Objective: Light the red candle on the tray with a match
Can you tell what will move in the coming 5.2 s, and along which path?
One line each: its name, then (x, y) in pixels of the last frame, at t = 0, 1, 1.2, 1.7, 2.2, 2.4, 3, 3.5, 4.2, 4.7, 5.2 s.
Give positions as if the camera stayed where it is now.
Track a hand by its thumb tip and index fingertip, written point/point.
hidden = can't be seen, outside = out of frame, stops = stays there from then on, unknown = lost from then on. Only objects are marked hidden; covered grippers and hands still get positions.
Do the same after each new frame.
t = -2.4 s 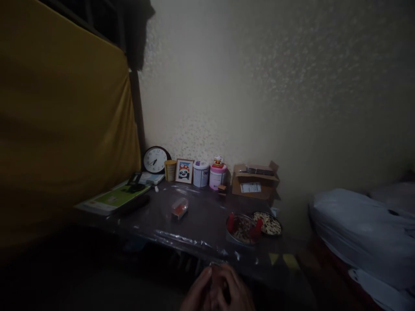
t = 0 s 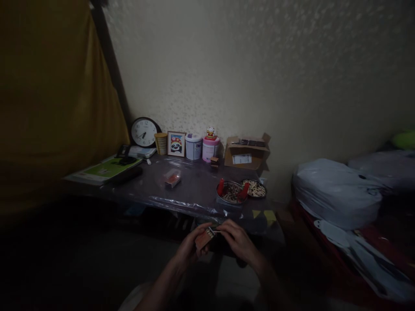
orange matchbox: (204, 238) (202, 237) (202, 237) (203, 236) (206, 227) (209, 224) (210, 225) (209, 222) (206, 220) stops
wooden match: (215, 232) (224, 220) (224, 220) (225, 219) (224, 217) (223, 215) (214, 221) (215, 221) (230, 208) (236, 205) (234, 205)
left hand: (205, 229)/(211, 224) (203, 224)/(207, 230) (203, 223)/(207, 229) (202, 220)/(205, 231) (201, 224)/(206, 220) (203, 225)/(206, 219) (205, 225)/(206, 221) (204, 223)/(205, 222) (201, 221)/(203, 221) (200, 219)/(203, 220) (198, 219)/(202, 220)
right hand: (222, 231)/(215, 232) (225, 224)/(223, 220) (225, 223)/(222, 219) (226, 223)/(224, 220) (228, 214)/(227, 215) (226, 215)/(226, 215) (218, 225)/(213, 223) (221, 222)/(215, 221) (237, 211)/(235, 213) (243, 208)/(241, 211) (239, 209)/(237, 210)

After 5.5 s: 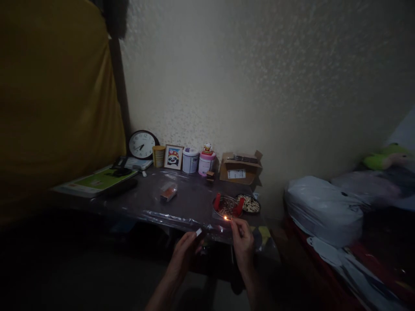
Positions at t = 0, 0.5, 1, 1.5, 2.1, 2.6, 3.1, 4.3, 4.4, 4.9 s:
wooden match: (228, 219) (226, 208) (224, 196) stops
right hand: (233, 223)/(231, 223) (231, 212)/(232, 212) (229, 199)/(229, 200) (226, 197)/(226, 198) (225, 196)/(226, 198) (226, 197)/(227, 198) (225, 197)/(226, 198) (225, 197)/(225, 198) (225, 197)/(225, 198) (229, 198)/(229, 198)

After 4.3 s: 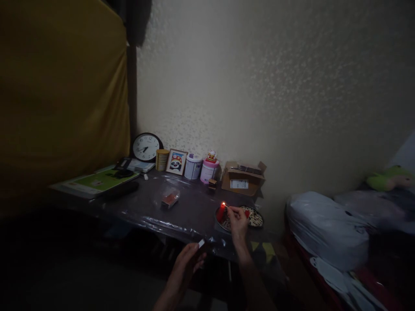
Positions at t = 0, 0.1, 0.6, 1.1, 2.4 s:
wooden match: (226, 206) (226, 206) (230, 206) (267, 223) hidden
left hand: (197, 246)/(200, 247) (197, 245)/(200, 247) (196, 245)/(201, 246) (197, 247)/(202, 247) (201, 249)/(204, 255)
right hand: (230, 209)/(230, 210) (229, 209)/(230, 209) (234, 210)/(234, 210) (271, 225)/(272, 227) (254, 227)/(251, 231)

